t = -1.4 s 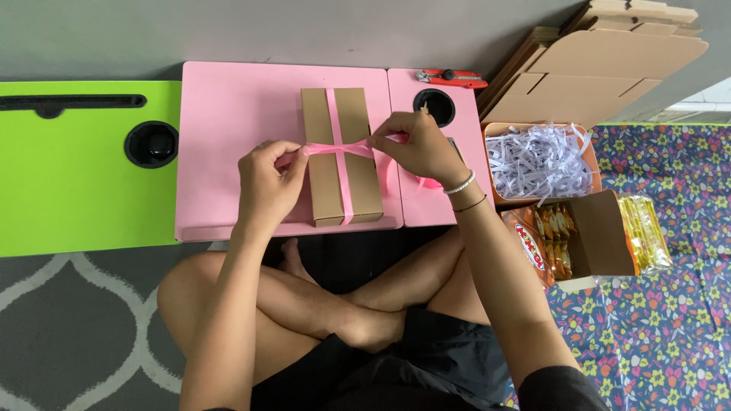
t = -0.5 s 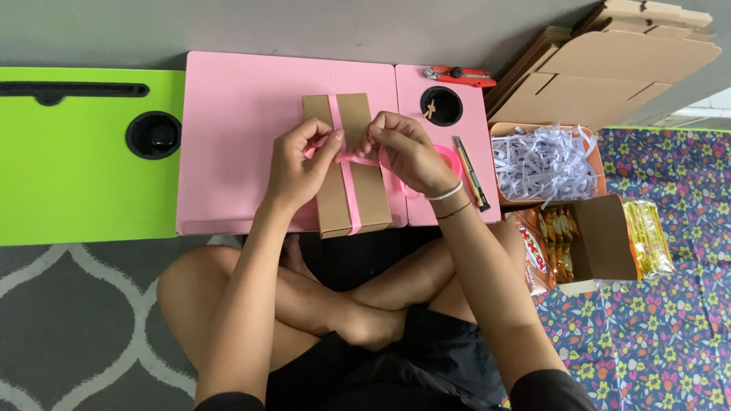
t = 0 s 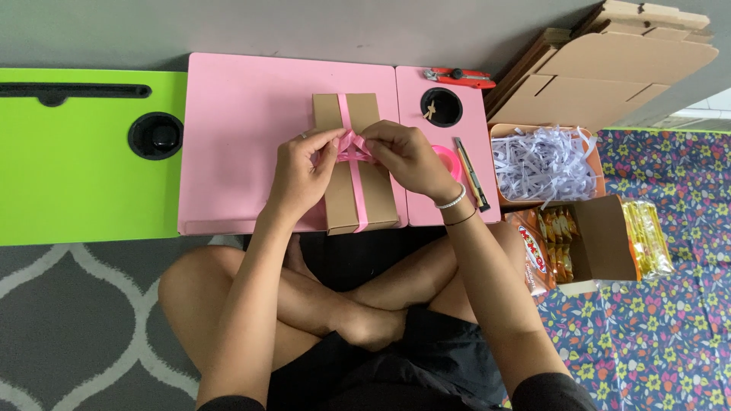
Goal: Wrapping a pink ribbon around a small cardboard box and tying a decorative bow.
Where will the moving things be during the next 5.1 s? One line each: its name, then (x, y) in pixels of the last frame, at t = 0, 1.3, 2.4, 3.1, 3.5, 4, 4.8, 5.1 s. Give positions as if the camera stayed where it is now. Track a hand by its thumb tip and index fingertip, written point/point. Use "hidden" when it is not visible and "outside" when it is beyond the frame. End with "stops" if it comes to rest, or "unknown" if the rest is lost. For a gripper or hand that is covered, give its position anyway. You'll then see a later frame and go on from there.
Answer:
left hand: (334, 143)/(349, 137) (351, 147)/(343, 126) (338, 157)/(344, 163) (341, 160)/(342, 163) (317, 166)/(316, 171) (311, 176)/(310, 181) (281, 163)/(271, 141) (312, 145)/(295, 126)
right hand: (372, 148)/(359, 151) (352, 151)/(363, 140) (357, 146)/(364, 161) (362, 146)/(358, 155) (379, 142)/(374, 129) (384, 134)/(386, 125) (397, 160)/(398, 127) (398, 149)/(391, 140)

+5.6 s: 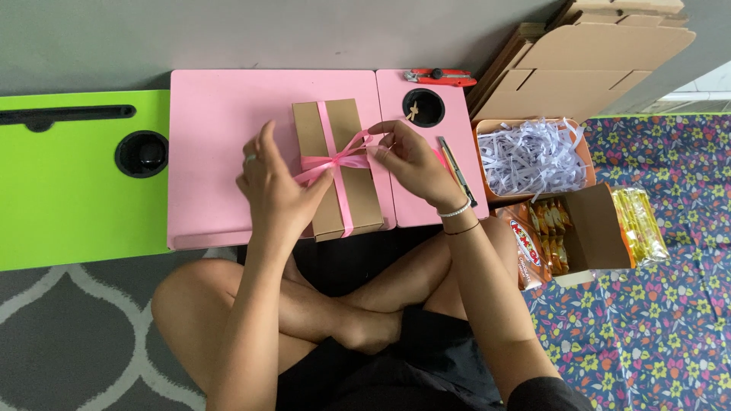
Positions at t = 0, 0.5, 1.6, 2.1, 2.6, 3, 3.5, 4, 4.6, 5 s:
small brown cardboard box: (337, 169) (333, 165) (274, 145) stops
pink ribbon length: (336, 160) (331, 156) (278, 138) stops
pink ribbon roll: (432, 166) (432, 166) (418, 165) (406, 205) (401, 206) (384, 204) (401, 193) stops
slim yellow and black cutter knife: (456, 171) (456, 171) (456, 171) (456, 171) (456, 171) (456, 171) (456, 171) (451, 165) (426, 171) (389, 188)
left hand: (333, 171)/(278, 122) (344, 187)/(309, 175) (267, 154)/(241, 140) (340, 198)/(330, 192) (409, 223)/(394, 220) (394, 207)/(393, 213) (346, 202)/(336, 187) (284, 193)/(258, 166) (339, 189)/(323, 171) (336, 178)/(336, 171)
right hand: (381, 151)/(373, 131) (382, 151)/(367, 153) (400, 184)/(405, 144) (417, 179)/(392, 186) (413, 185)/(395, 184) (392, 222)/(390, 200) (405, 181)/(400, 170) (445, 166)/(455, 153) (428, 189)/(419, 173) (392, 202)/(378, 195)

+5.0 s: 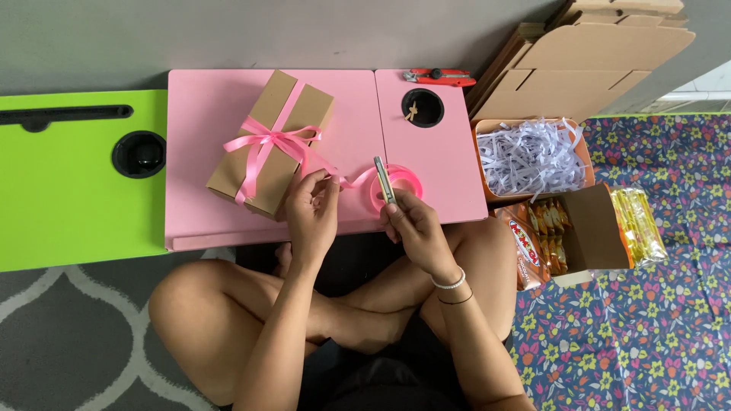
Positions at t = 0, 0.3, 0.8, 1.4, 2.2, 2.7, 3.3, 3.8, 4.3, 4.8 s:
slim yellow and black cutter knife: (388, 191) (375, 194) (382, 168) (378, 163) (361, 181) (365, 190) (355, 204) (353, 202) stops
left hand: (335, 180)/(335, 174) (335, 178)/(336, 176) (340, 176)/(338, 175) (338, 174)/(337, 175) (338, 194)/(336, 178) (337, 201)/(339, 175) (328, 182)/(325, 181) (328, 181)/(326, 182) (339, 168)/(348, 172) (334, 171)/(350, 177)
right hand: (391, 205)/(377, 197) (381, 204)/(375, 218) (364, 185)/(367, 174) (367, 183)/(368, 171) (353, 199)/(364, 178) (362, 201)/(364, 184) (355, 219)/(356, 202) stops

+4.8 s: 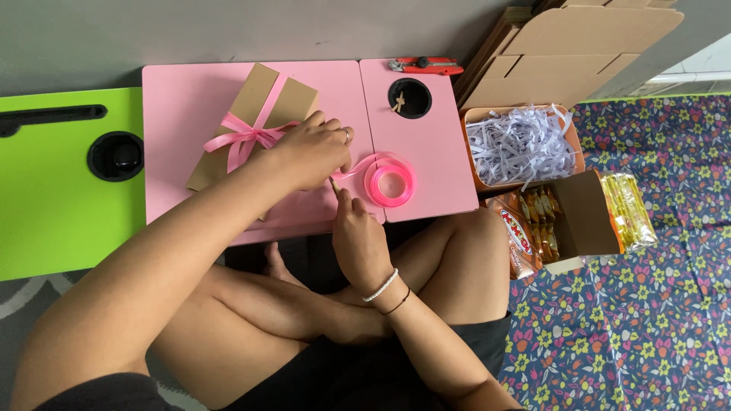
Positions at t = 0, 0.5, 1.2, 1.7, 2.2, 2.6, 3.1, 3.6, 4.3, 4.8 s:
left hand: (320, 164)/(337, 169) (315, 170)/(337, 174) (322, 162)/(330, 169) (337, 162)/(329, 166) (338, 158)/(321, 163) (327, 158)/(315, 165) (321, 163)/(329, 165) (323, 162)/(328, 163) (328, 156)/(320, 164) (325, 150)/(316, 156)

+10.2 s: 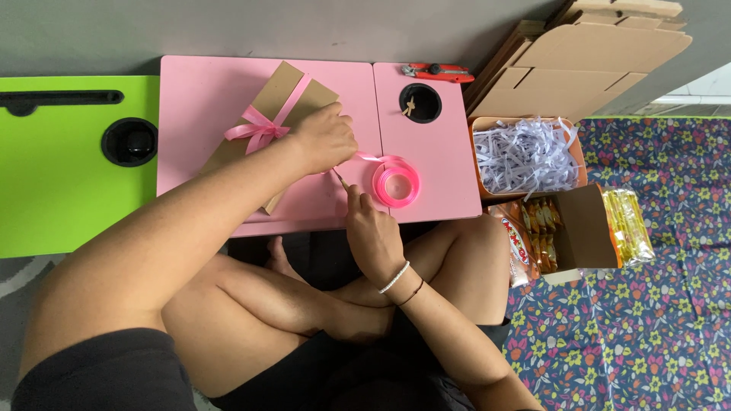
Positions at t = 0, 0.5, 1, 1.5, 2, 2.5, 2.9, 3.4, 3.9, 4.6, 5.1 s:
slim yellow and black cutter knife: (346, 187) (347, 188) (346, 189) (344, 186) (347, 188) (346, 188) (345, 186) (344, 188) (342, 186) (370, 192) (422, 163)
left hand: (344, 145)/(336, 150) (342, 146)/(335, 150) (343, 144)/(336, 149) (342, 144)/(335, 151) (342, 144)/(337, 149) (343, 142)/(337, 148) (342, 142)/(336, 148) (341, 144)/(336, 150) (341, 145)/(336, 150) (341, 140)/(345, 143) (347, 138)/(364, 120)
right hand: (362, 216)/(356, 192) (359, 218)/(357, 197) (363, 217)/(359, 190) (356, 210)/(353, 192) (360, 213)/(357, 192) (363, 214)/(358, 194) (359, 208)/(353, 186) (356, 207)/(352, 187) (357, 210)/(355, 194) (367, 210)/(375, 182) (370, 201)/(411, 159)

